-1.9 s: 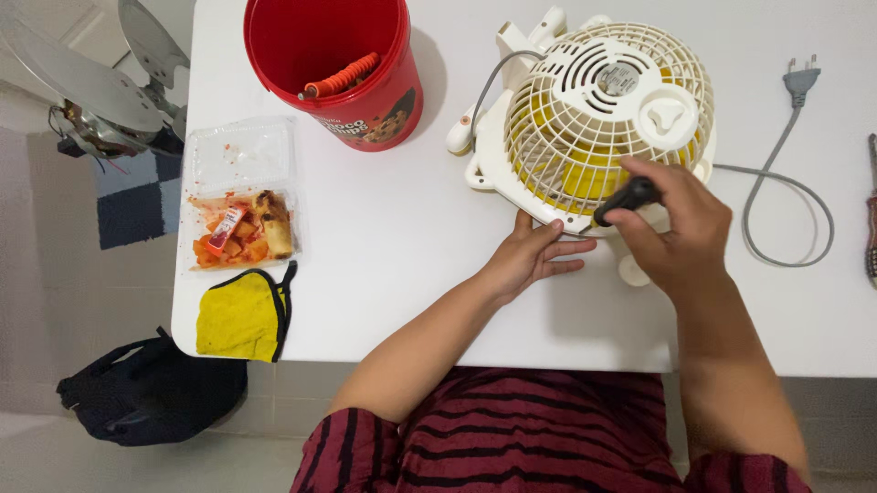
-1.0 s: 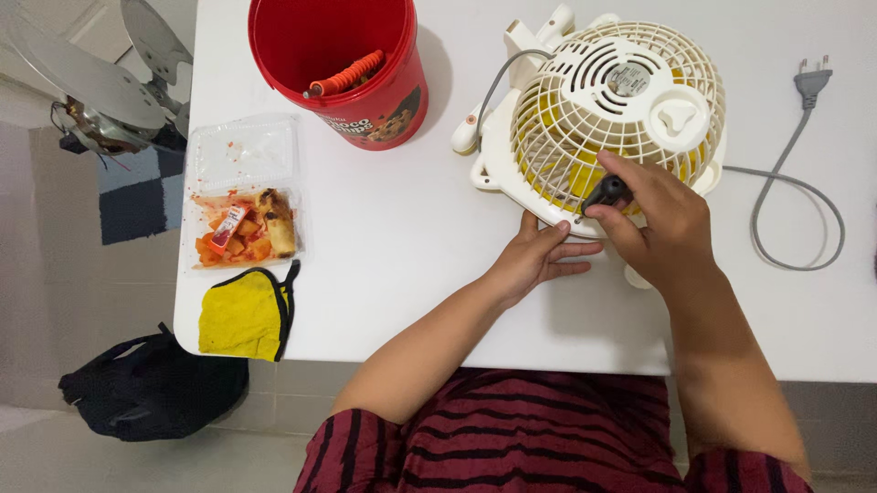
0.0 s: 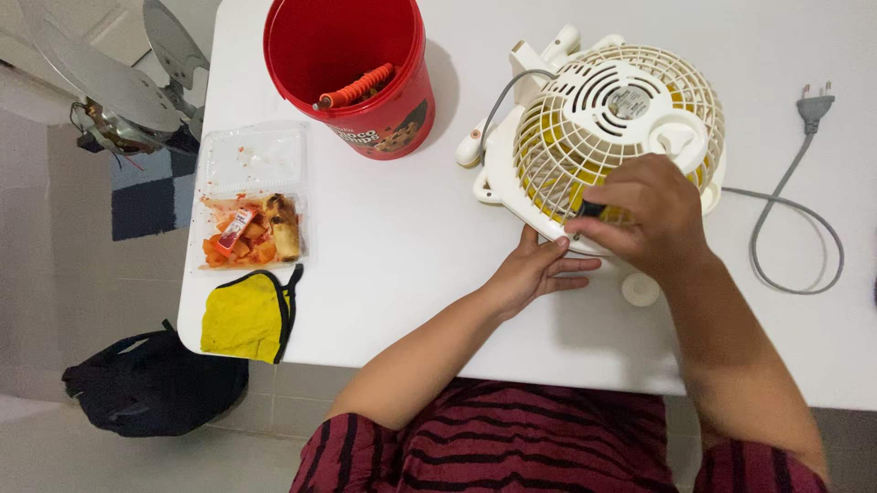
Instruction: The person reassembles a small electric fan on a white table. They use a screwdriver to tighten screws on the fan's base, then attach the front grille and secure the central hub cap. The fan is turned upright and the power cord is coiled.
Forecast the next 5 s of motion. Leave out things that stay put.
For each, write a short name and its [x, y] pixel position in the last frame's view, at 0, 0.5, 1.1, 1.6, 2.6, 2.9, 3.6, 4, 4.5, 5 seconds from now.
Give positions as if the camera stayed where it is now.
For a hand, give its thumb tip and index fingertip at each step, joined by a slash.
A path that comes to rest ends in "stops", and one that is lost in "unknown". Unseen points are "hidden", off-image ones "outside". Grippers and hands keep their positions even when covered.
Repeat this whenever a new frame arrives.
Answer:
right hand: [568, 223]/[594, 189] [594, 218]/[602, 196] [571, 225]/[607, 199] [572, 228]/[601, 205] [599, 219]/[615, 202] [577, 228]/[603, 205] [574, 233]/[612, 206] [578, 230]/[605, 215] [583, 229]/[606, 211] [583, 230]/[611, 211]

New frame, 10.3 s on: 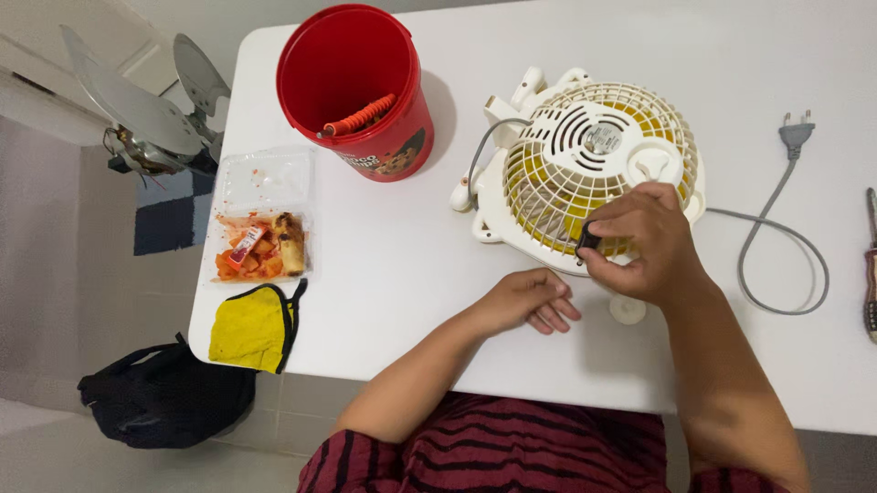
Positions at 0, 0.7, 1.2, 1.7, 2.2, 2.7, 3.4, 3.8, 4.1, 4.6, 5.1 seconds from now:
black and yellow screwdriver: [588, 240] [591, 255] [594, 254] [591, 259] [590, 260] [590, 266] [596, 260] stops
left hand: [563, 285]/[570, 295] [603, 265]/[586, 239] [598, 263]/[585, 245] [604, 274]/[597, 248] [600, 266]/[583, 245] [599, 277]/[600, 218] [586, 279]/[576, 194] outside outside outside [520, 434]/[537, 398]
right hand: [581, 250]/[601, 228] [592, 265]/[613, 249] [580, 260]/[617, 249] [591, 277]/[585, 242] [582, 273]/[595, 245] [593, 285]/[607, 259] [581, 267]/[616, 263] [580, 268]/[580, 240] [595, 270]/[588, 242] [587, 268]/[594, 242] [579, 267]/[594, 242]

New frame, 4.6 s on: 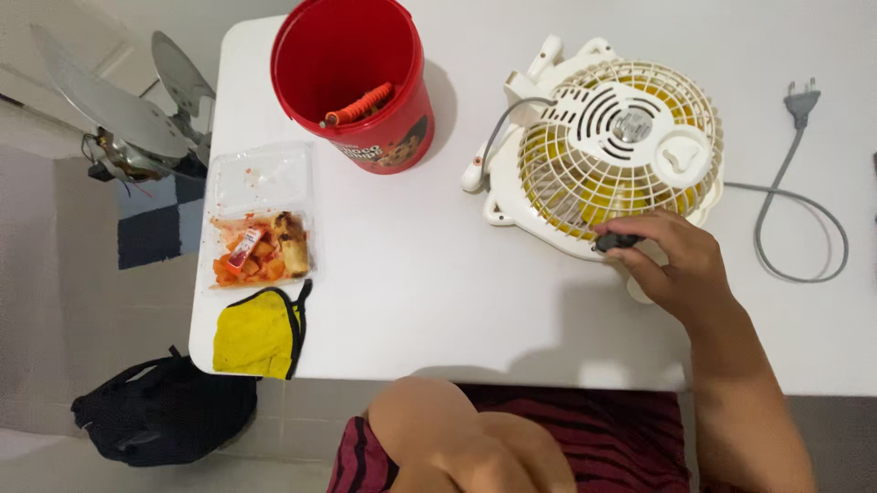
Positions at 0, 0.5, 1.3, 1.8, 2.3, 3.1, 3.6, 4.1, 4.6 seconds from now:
left hand: outside/[522, 492] [552, 428]/[567, 390] [606, 250]/[595, 216] [594, 263]/[602, 202] [589, 267]/[611, 189] [599, 260]/[608, 188] [577, 264]/[604, 185] [579, 253]/[607, 186] [579, 268]/[613, 187]
right hand: [609, 251]/[616, 223] [600, 250]/[615, 223] [594, 237]/[620, 217] [626, 242]/[617, 233] [618, 235]/[616, 224] [605, 254]/[613, 241] [622, 238]/[610, 222] [619, 237]/[613, 226] [605, 245]/[615, 224]

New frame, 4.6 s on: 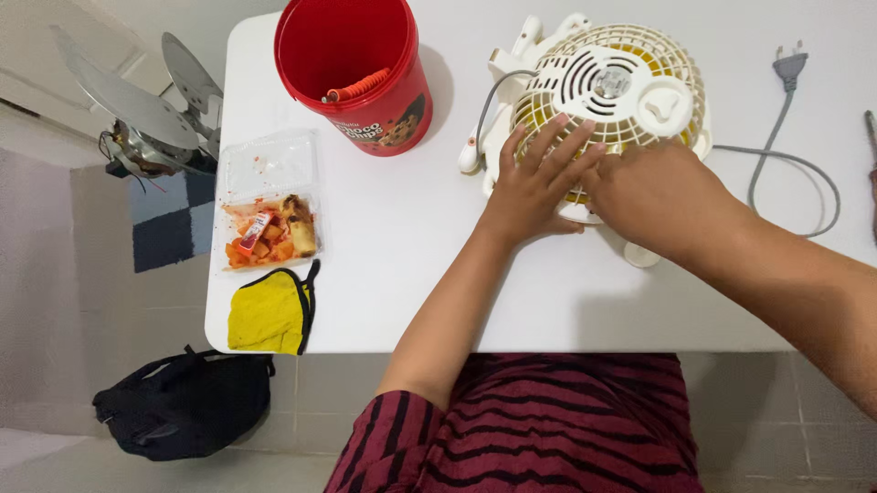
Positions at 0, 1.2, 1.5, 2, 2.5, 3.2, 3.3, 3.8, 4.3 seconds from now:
small white fan with yellow blades: [603, 115] [610, 123] [608, 123] [607, 125] [608, 125] [600, 119] [601, 118] [634, 115] [637, 122]
black and yellow screwdriver: hidden [731, 139] [658, 234] [624, 234] [616, 241] hidden hidden hidden hidden
left hand: [581, 236]/[606, 147] [567, 286]/[572, 233] [583, 283]/[583, 225] [585, 278]/[589, 227] [586, 277]/[590, 226] [592, 251]/[582, 226] [591, 246]/[581, 226] [591, 251]/[577, 217] [590, 247]/[594, 224]
right hand: [602, 203]/[610, 182] [798, 109]/[774, 117] [669, 216]/[688, 215] [606, 240]/[624, 227] [623, 247]/[608, 227] [621, 219]/[640, 226] [630, 223]/[643, 230] [620, 226]/[619, 221] [630, 230]/[644, 236]

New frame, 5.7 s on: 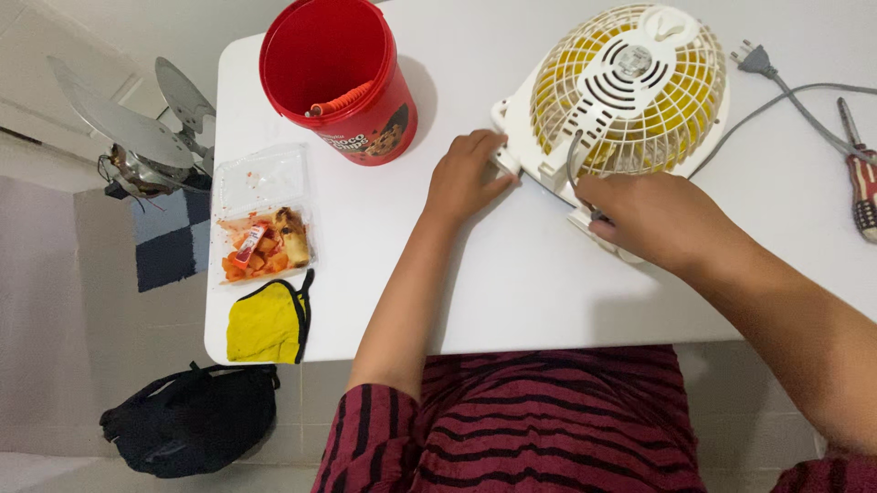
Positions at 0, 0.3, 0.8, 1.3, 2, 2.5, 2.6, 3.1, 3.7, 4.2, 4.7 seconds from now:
small white fan with yellow blades: [621, 107] [593, 101] [580, 107] stops
black and yellow screwdriver: [598, 214] [658, 193] [678, 170] [566, 207] [553, 216] hidden hidden hidden hidden hidden hidden
left hand: [514, 180]/[503, 135] [512, 213]/[505, 186] [534, 238]/[524, 215] [535, 236]/[525, 213] [534, 237]/[525, 213] [531, 239]/[526, 213] [532, 240]/[525, 215] [529, 241]/[522, 218] [525, 239]/[519, 220] stops
right hand: [591, 224]/[592, 199] [644, 208]/[662, 184] [646, 182]/[693, 158] [558, 212]/[577, 184] [546, 228]/[548, 197] [559, 216]/[570, 225] [552, 218]/[569, 224] [557, 222]/[552, 218] [543, 225]/[547, 216] [523, 229]/[520, 219] [539, 232]/[542, 232]

